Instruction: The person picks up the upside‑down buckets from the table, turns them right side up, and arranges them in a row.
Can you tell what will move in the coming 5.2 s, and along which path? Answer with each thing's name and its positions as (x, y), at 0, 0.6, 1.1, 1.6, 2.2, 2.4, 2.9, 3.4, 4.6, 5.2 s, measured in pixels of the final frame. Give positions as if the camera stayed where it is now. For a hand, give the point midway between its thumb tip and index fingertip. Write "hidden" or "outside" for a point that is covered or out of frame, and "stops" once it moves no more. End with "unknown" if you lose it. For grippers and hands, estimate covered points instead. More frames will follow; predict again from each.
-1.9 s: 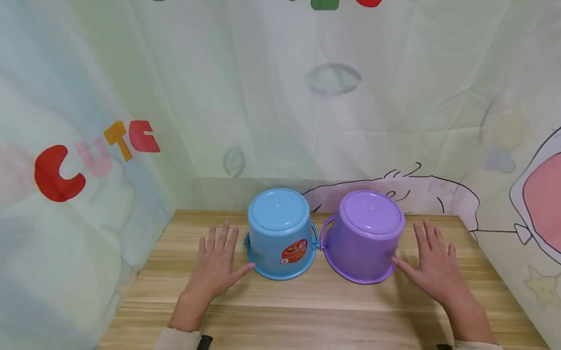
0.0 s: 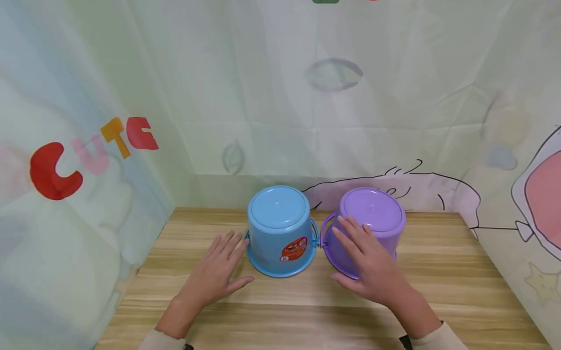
right hand: (321, 252) (303, 264) (296, 267) (297, 263) (295, 267) (295, 267) (295, 268) (295, 268) (294, 264) (298, 262)

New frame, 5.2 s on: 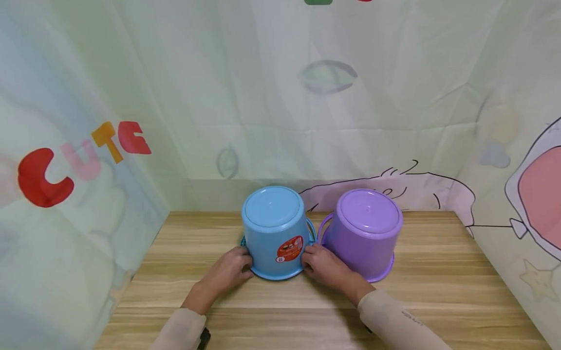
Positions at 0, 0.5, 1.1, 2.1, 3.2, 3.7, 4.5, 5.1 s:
blue plastic bucket: (276, 233) (276, 234) (278, 235) (279, 235) (282, 230) (283, 225) (282, 214) (281, 205)
left hand: (242, 271) (240, 269) (240, 271) (240, 273) (240, 269) (240, 264) (235, 253) (232, 242)
right hand: (295, 264) (295, 265) (297, 266) (301, 268) (304, 260) (308, 258) (311, 248) (311, 240)

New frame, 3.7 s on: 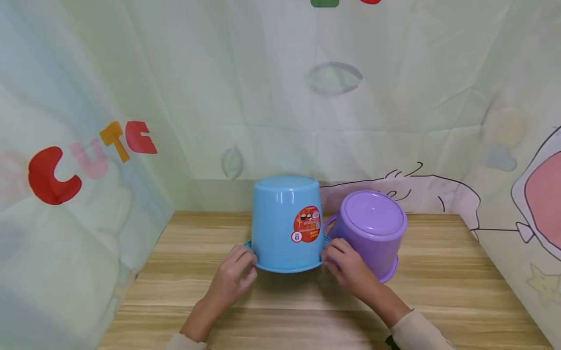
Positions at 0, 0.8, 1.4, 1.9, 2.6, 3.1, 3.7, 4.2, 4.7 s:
blue plastic bucket: (288, 226) (286, 214) (286, 206) (286, 201) (286, 207) (286, 217) (285, 223) (283, 230) (284, 237)
left hand: (244, 264) (240, 253) (237, 242) (237, 236) (237, 229) (236, 225) (233, 221) (233, 214) (234, 216)
right hand: (312, 259) (315, 249) (315, 241) (316, 236) (318, 229) (316, 222) (314, 220) (315, 219) (318, 217)

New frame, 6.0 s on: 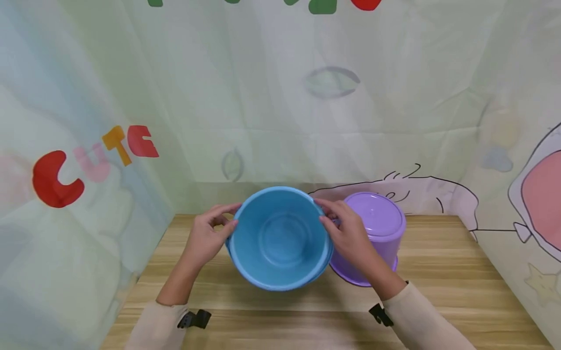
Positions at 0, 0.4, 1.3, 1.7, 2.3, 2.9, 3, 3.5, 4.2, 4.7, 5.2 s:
left hand: (231, 213) (229, 208) (231, 206) (232, 208) (233, 209) (233, 209) (232, 208) (227, 207) (228, 224) (233, 228) (234, 229)
right hand: (307, 208) (303, 204) (300, 203) (299, 204) (298, 205) (297, 205) (298, 205) (298, 205) (298, 223) stops

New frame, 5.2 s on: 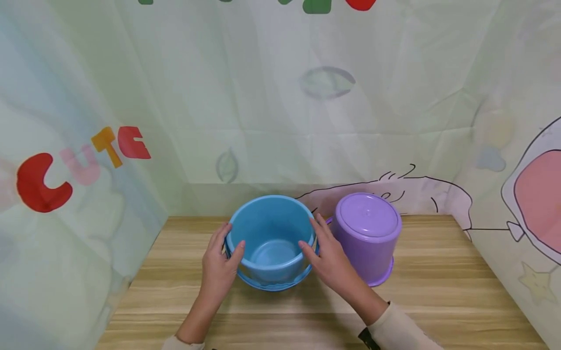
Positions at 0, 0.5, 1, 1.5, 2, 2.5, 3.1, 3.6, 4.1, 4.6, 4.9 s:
blue plastic bucket: (272, 242) (273, 238) (274, 233) (274, 228) stops
left hand: (228, 231) (230, 227) (232, 220) (233, 214) (233, 211) (232, 211) (233, 210) (232, 210) (229, 210) (231, 208) (238, 208)
right hand: (295, 228) (296, 225) (296, 219) (295, 214) (295, 212) unknown

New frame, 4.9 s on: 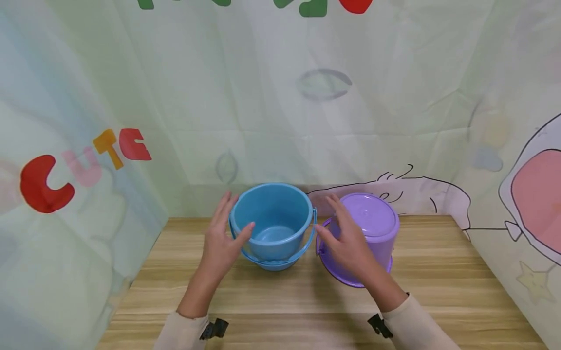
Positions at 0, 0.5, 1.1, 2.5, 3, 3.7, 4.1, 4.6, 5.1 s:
left hand: (237, 209) (255, 217) (285, 232) (323, 269) (325, 275) (324, 276) (322, 277) stops
right hand: (310, 210) (327, 215) (355, 228) (394, 253) (387, 261) (380, 262) stops

